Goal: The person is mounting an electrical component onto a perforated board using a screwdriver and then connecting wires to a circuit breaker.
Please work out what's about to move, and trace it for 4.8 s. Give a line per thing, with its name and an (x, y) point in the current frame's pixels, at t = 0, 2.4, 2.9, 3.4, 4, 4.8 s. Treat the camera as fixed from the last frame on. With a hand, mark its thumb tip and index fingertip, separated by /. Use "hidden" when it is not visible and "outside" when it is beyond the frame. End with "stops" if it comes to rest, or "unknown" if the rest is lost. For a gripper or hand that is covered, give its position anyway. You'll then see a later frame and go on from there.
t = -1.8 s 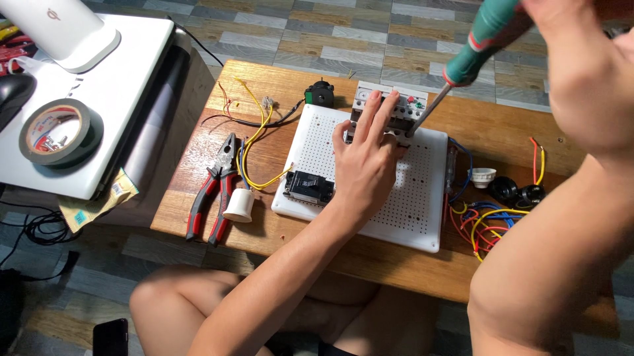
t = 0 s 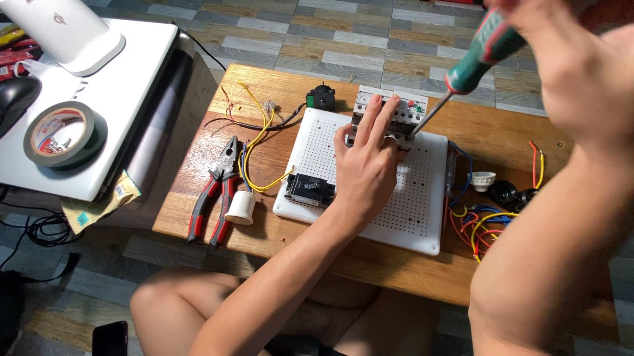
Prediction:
left hand: (398, 149)/(393, 156) (396, 150)/(392, 158) (395, 151)/(392, 158) (398, 151)/(392, 157) (389, 160)/(391, 160) (388, 160)/(389, 160)
right hand: outside outside (496, 5)/(510, 6) outside outside outside

